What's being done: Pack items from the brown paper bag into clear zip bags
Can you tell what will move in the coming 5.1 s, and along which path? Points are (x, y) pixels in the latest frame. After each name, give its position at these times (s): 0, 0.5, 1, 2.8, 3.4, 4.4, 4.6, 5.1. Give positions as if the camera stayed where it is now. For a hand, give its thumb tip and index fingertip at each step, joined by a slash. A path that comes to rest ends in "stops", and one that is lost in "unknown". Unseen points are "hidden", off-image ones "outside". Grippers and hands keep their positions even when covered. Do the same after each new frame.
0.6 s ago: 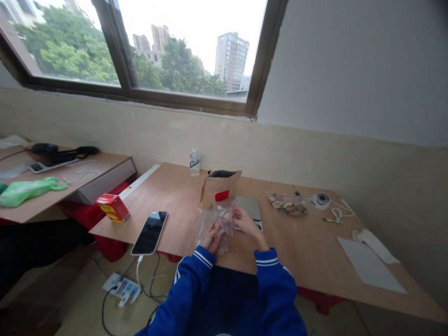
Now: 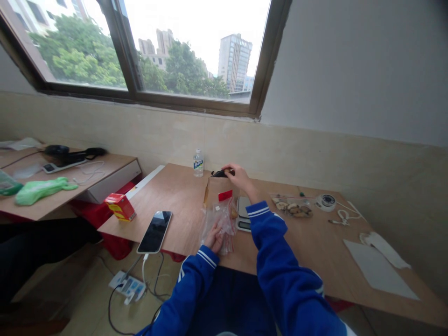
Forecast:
clear zip bag: (221, 219) (221, 220) (219, 220) (242, 224) (226, 228) (217, 228) stops
clear zip bag: (298, 208) (298, 208) (298, 208) (298, 208) (298, 208) (298, 208) (298, 206) (292, 218)
left hand: (221, 226)/(221, 216) (221, 226)/(221, 216) (216, 224)/(221, 219) (238, 232)/(236, 223) (220, 215)/(221, 221) unknown
right hand: (226, 169)/(223, 168) (231, 176)/(226, 173) (231, 218)/(227, 212) (248, 214)/(245, 214) (228, 230)/(228, 223) (276, 214)/(279, 206) (277, 217)/(278, 212) (293, 224)/(291, 225)

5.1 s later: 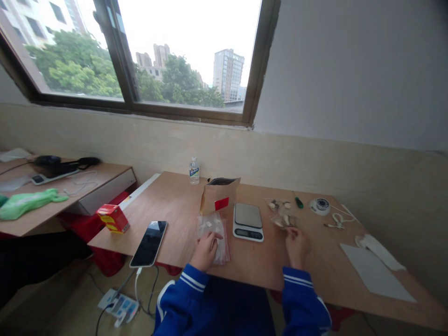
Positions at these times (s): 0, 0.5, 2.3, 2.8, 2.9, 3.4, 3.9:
clear zip bag: (288, 222) (306, 247) (247, 228) (215, 231) (213, 231) stops
brown dried slices: hidden (305, 251) (245, 235) (218, 232) (217, 236) (217, 231) (218, 225)
left hand: (216, 240)/(223, 240) (243, 247)/(245, 234) unknown
right hand: (290, 229)/(288, 230) (322, 230)/(325, 230) (266, 223)/(263, 225) (233, 227)/(230, 223) (225, 229)/(219, 226) (213, 234)/(211, 221) (215, 230)/(207, 217)

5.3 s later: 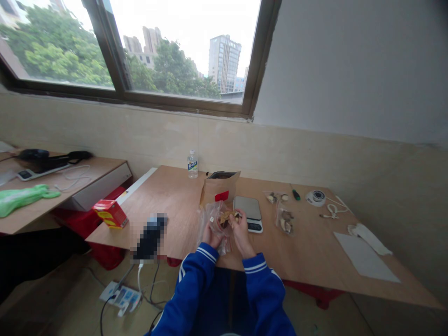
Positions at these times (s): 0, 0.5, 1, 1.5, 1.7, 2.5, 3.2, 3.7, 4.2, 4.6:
brown dried slices: (226, 218) (228, 213) (227, 212) (231, 162) (219, 171) (218, 175) hidden hidden hidden hidden
right hand: (231, 214)/(236, 209) (233, 212)/(238, 209) (228, 214)/(236, 212) (231, 167)/(232, 160) (219, 172)/(217, 167) (224, 177)/(215, 170) unknown

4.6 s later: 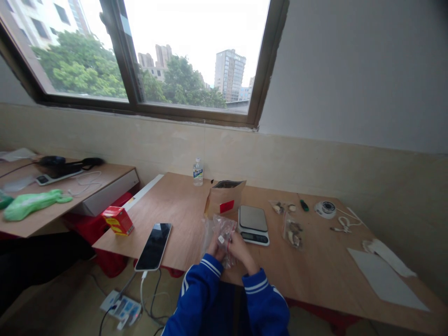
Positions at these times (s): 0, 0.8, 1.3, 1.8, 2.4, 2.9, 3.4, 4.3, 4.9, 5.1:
clear zip bag: (223, 233) (224, 231) (224, 231) (224, 230) (233, 229) (237, 233) (222, 242) stops
clear zip bag: (294, 232) (294, 232) (294, 232) (294, 232) (294, 232) (294, 232) (292, 229) (298, 230) (236, 227) (232, 230)
brown dried slice: (230, 238) (238, 181) hidden hidden hidden hidden hidden hidden hidden hidden
left hand: (221, 228)/(228, 227) (220, 228)/(224, 221) (220, 228)/(225, 221) (221, 226)/(226, 221) (225, 224)/(234, 223) (223, 222)/(225, 235) (211, 228)/(212, 241) (223, 244)/(223, 241) (240, 233)/(242, 241) (236, 232)/(237, 241)
right hand: (222, 239)/(219, 235) (238, 184)/(235, 182) (232, 178)/(226, 174) (231, 182)/(227, 177) (238, 226)/(238, 225) (245, 224)/(240, 226) (285, 223)/(287, 221) (294, 231)/(295, 232) (245, 232)/(238, 234) (239, 235)/(235, 240)

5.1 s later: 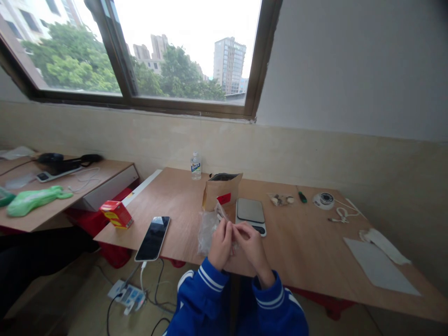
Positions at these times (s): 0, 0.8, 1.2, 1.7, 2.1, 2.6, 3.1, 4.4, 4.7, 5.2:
clear zip bag: (226, 221) (239, 217) (217, 218) stops
brown dried slices: hidden (237, 217) (222, 223) (219, 216) (223, 217) (226, 212) (238, 167) (226, 174) (229, 174) hidden
left hand: (231, 223)/(232, 232) (221, 217)/(227, 213) (213, 217)/(222, 213) (217, 221)/(219, 214) (213, 219)/(218, 214) (213, 218)/(219, 215) (210, 219)/(215, 213) stops
right hand: (233, 227)/(230, 231) (256, 211)/(255, 214) (229, 213)/(223, 209) (214, 224)/(211, 214) (219, 224)/(216, 216) (220, 217)/(222, 209) (232, 168)/(238, 160) (222, 178)/(220, 170) (225, 177)/(226, 168) (228, 197)/(222, 198)

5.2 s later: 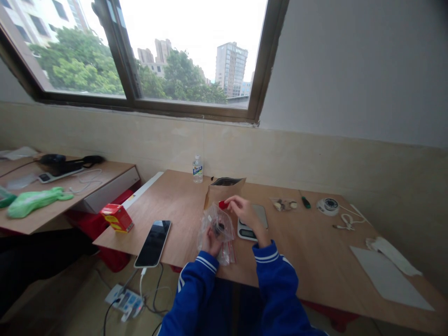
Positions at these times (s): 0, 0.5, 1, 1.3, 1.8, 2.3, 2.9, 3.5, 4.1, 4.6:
clear zip bag: (218, 226) (214, 227) (218, 225) (219, 225) (219, 225) (217, 229) (218, 228) (219, 230) (228, 226) (234, 222)
brown dried slices: (219, 227) (224, 212) (231, 193) (229, 178) hidden hidden hidden hidden hidden hidden
brown dried slice: hidden hidden hidden hidden hidden hidden (232, 232) (233, 182) hidden hidden
left hand: (213, 224)/(217, 219) (215, 225)/(218, 217) (214, 223)/(221, 219) (214, 223)/(221, 220) (214, 223)/(221, 220) (214, 223)/(222, 220) (215, 222)/(223, 219) (216, 222)/(224, 217) (220, 222)/(225, 219) (222, 215)/(222, 215)

